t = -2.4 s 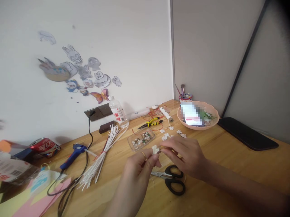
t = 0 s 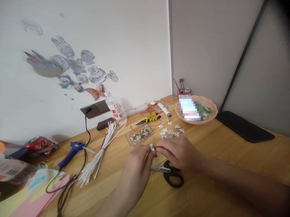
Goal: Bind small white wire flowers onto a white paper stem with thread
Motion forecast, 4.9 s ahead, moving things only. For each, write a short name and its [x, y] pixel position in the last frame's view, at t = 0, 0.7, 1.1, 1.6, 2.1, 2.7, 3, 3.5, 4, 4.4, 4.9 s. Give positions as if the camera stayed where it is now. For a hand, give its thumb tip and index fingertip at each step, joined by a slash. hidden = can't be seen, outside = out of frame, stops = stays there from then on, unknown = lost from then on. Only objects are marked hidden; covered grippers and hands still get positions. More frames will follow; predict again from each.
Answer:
small bunch of white looped flower stems: [152, 148] [153, 146] [153, 146] [156, 158] [156, 156] [157, 157] [155, 157] [126, 139] [105, 161] [101, 163] [104, 159]
yellow tweezers: hidden [167, 146] [172, 141] [173, 143] [173, 135] [169, 138] [167, 139] [167, 150] [166, 159] stops
left hand: [154, 152]/[157, 159] [155, 148]/[157, 158] [155, 150]/[156, 159] [158, 150]/[164, 163] [157, 149]/[166, 159] [158, 149]/[169, 158] [158, 148]/[168, 157] [127, 131]/[132, 133] [107, 151]/[112, 153] [103, 153]/[108, 153] [105, 148]/[111, 149]
right hand: [160, 149]/[157, 150] [161, 146]/[159, 149] [159, 149]/[158, 141] [159, 147]/[158, 149] [161, 142]/[158, 138] [159, 146]/[161, 152] [155, 144]/[158, 153] [158, 158]/[156, 160] [155, 150]/[155, 154] [148, 127]/[146, 125] [140, 133]/[139, 130]

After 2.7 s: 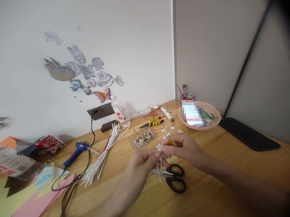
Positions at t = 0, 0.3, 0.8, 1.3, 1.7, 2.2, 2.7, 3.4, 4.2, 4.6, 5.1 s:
small bunch of white looped flower stems: [160, 159] [159, 159] [132, 141] [111, 162] [107, 163] [110, 160] [113, 158] [121, 153] [123, 140] [129, 139] [136, 137]
yellow tweezers: [172, 142] [171, 143] [170, 153] [169, 163] stops
short piece of white binding thread: hidden hidden hidden hidden hidden hidden hidden [140, 132] [143, 128] [151, 127] [157, 132]
left hand: [162, 152]/[172, 161] [162, 151]/[171, 160] [133, 134]/[137, 135] [113, 152]/[117, 154] [109, 154]/[113, 154] [110, 149]/[116, 150] [114, 148]/[118, 150] [121, 144]/[125, 146] [131, 138]/[133, 140] [144, 138]/[143, 136] [149, 133]/[149, 140]
right hand: [163, 148]/[165, 155] [159, 147]/[161, 156] [161, 161]/[159, 163] [158, 154]/[157, 157] [151, 131]/[149, 128] [143, 136]/[142, 133] [143, 124]/[142, 123] [140, 133]/[140, 132] [148, 123]/[150, 128] [157, 120]/[157, 125] [163, 131]/[160, 130]

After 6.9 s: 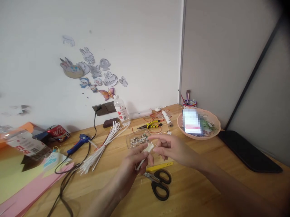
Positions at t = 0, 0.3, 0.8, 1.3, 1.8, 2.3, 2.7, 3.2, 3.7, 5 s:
small bunch of white looped flower stems: [146, 153] [149, 159] [148, 160] [149, 159] [145, 156] [150, 162] [151, 164] [154, 164] [146, 157] [146, 154]
short piece of white binding thread: hidden hidden hidden hidden [154, 153] [155, 155] [156, 156] [157, 158] [155, 160] [152, 163]
left hand: [149, 151]/[154, 144] [153, 159]/[156, 147] [149, 162]/[149, 160] [147, 163]/[146, 164] [147, 157]/[143, 157] [154, 163]/[152, 164] [156, 166]/[153, 165] [155, 166]/[152, 166] [149, 159]/[144, 160] [145, 156]/[143, 158]
right hand: [155, 149]/[148, 139] [154, 157]/[152, 153] [152, 161]/[150, 153] [151, 159]/[153, 163] [155, 150]/[152, 147] [155, 159]/[153, 160] [155, 159]/[152, 161] [156, 150]/[154, 150] [152, 153]/[153, 155] [148, 157]/[152, 164]

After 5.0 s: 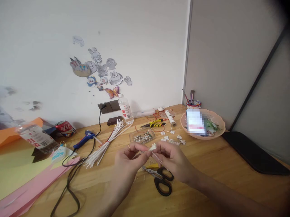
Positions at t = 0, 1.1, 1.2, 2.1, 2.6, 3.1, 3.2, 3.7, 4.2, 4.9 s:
small bunch of white looped flower stems: [151, 149] [158, 167] [154, 155] [150, 148] [151, 149] [152, 152] [151, 151] [154, 153] [164, 170] [165, 171]
short piece of white binding thread: [157, 157] [161, 161] [161, 161] [158, 147] [157, 149] [158, 152] [158, 153] [158, 156] [162, 160] [159, 164]
left hand: [150, 151]/[148, 152] [158, 169]/[156, 167] [156, 158]/[153, 157] [149, 151]/[150, 146] [151, 151]/[152, 151] [154, 152]/[156, 155] [153, 152]/[155, 157] [154, 154]/[151, 145] [161, 168]/[162, 170] [163, 170]/[163, 170]
right hand: [152, 152]/[156, 158] [157, 164]/[160, 167] [156, 156]/[160, 159] [162, 150]/[159, 143] [163, 150]/[158, 144] [161, 147]/[161, 150] [160, 148]/[160, 149] [161, 148]/[161, 154] [161, 151]/[164, 158] [157, 155]/[159, 160]

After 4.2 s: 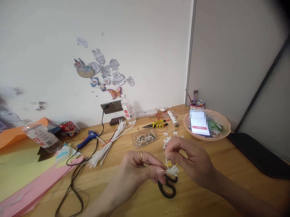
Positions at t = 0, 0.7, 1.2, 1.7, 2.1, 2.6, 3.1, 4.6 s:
small bunch of white looped flower stems: [169, 172] [170, 173] [166, 168] [163, 168] [160, 164] [148, 160] [153, 154] [149, 148]
short piece of white binding thread: [166, 162] [163, 165] [161, 160] [158, 160] [159, 155] [157, 154] [169, 148] hidden
left hand: [166, 169]/[167, 171] [168, 172]/[168, 172] [163, 166]/[162, 167] [160, 162]/[159, 166] [159, 159]/[158, 163] [156, 155]/[157, 159] [155, 151]/[155, 156] [150, 145]/[149, 149]
right hand: [166, 153]/[168, 159] [161, 156]/[163, 161] [163, 151]/[164, 158] [158, 153]/[161, 160] [162, 147]/[163, 154] [162, 156]/[159, 157] [166, 148]/[166, 152] [159, 154]/[162, 159]

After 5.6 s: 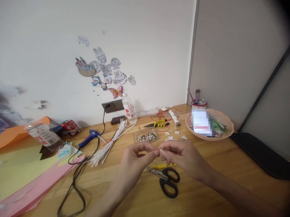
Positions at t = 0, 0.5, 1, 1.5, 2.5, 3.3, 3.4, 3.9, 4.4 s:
small bunch of white looped flower stems: [159, 153] [149, 159] [152, 156] [152, 157] [155, 152] [153, 152] [153, 152] [164, 162] [162, 161]
short piece of white binding thread: [165, 156] [149, 150] [154, 147] [153, 145] [151, 142] [156, 157] [158, 156] [155, 145] hidden
left hand: [158, 150]/[157, 154] [140, 137]/[142, 137] [148, 139]/[155, 153] [156, 147]/[161, 156] [156, 147]/[156, 152] [153, 148]/[154, 150] [153, 148]/[154, 151] [160, 154]/[161, 158] [159, 149]/[157, 151]
right hand: [162, 152]/[160, 158] [161, 156]/[161, 161] [161, 146]/[161, 149] [161, 149]/[159, 152] [159, 154]/[158, 159] [160, 159]/[160, 165] [160, 157]/[160, 163] [165, 151]/[164, 154] [164, 149]/[165, 155]

